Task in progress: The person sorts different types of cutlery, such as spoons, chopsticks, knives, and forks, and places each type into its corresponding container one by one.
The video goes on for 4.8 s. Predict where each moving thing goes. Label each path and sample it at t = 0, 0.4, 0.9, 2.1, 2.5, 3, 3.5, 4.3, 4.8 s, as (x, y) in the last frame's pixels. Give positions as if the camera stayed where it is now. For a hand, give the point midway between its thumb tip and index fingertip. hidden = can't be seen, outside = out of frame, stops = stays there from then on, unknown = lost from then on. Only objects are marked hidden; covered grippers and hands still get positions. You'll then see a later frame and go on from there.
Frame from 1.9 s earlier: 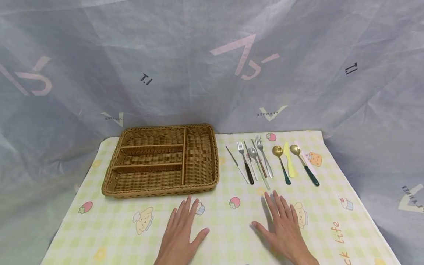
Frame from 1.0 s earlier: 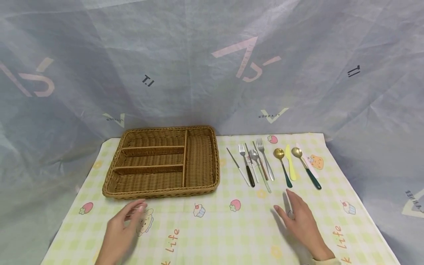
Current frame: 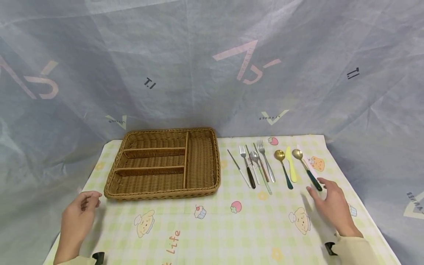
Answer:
left hand: (97, 194) (95, 177) (98, 164) (112, 165) stops
right hand: (314, 184) (316, 177) (316, 168) (313, 170) (313, 170) (315, 172) (322, 178) (321, 178) (309, 172)

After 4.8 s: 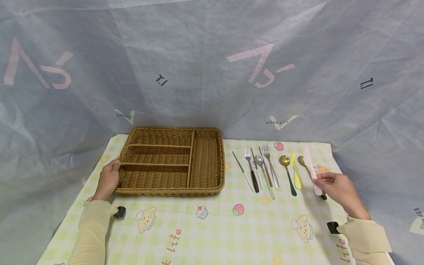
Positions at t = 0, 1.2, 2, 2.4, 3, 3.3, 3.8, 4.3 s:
pink plastic knife: (313, 172) (260, 157) (230, 157) (220, 158) (209, 158) (207, 159) (204, 162) (204, 163)
right hand: (315, 180) (263, 168) (233, 167) (221, 167) (211, 167) (209, 168) (206, 171) (206, 172)

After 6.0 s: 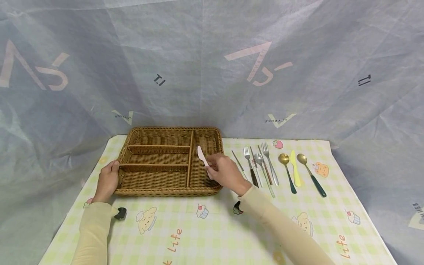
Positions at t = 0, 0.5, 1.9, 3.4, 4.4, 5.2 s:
right hand: (207, 164) (239, 173) (309, 174) (322, 188) (321, 191) (320, 192)

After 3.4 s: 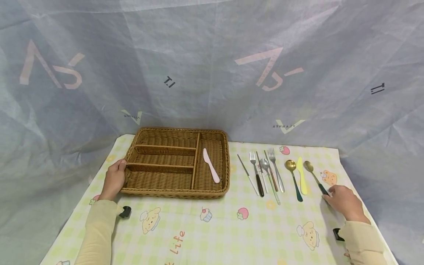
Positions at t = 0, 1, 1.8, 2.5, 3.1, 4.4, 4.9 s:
gold spoon with thick dark green handle: (319, 183) (319, 182) (317, 185) (306, 173) (283, 162) (233, 157) (219, 158)
right hand: (329, 196) (329, 199) (328, 201) (316, 189) (293, 176) (246, 167) (232, 166)

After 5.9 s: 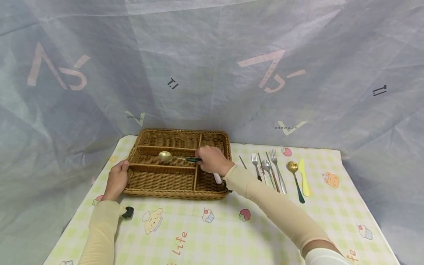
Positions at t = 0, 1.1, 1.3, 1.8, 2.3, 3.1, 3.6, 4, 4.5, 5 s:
gold spoon with thick dark green handle: (184, 158) (171, 160) stops
right hand: (200, 164) (184, 159) (184, 160) (184, 161) (185, 161) (208, 168) (236, 178) (252, 189) (279, 191) (301, 185)

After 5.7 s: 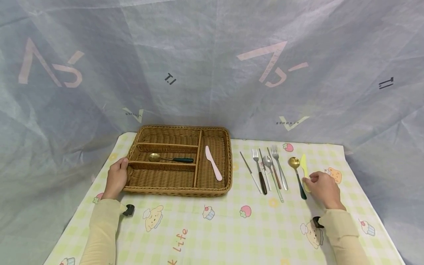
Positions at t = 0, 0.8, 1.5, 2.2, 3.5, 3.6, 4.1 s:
yellow plastic knife: (305, 172) (306, 173) (307, 173) (308, 170) (241, 148) (236, 149) (220, 151)
right hand: (309, 179) (311, 182) (312, 184) (312, 181) (247, 160) (242, 160) (226, 162)

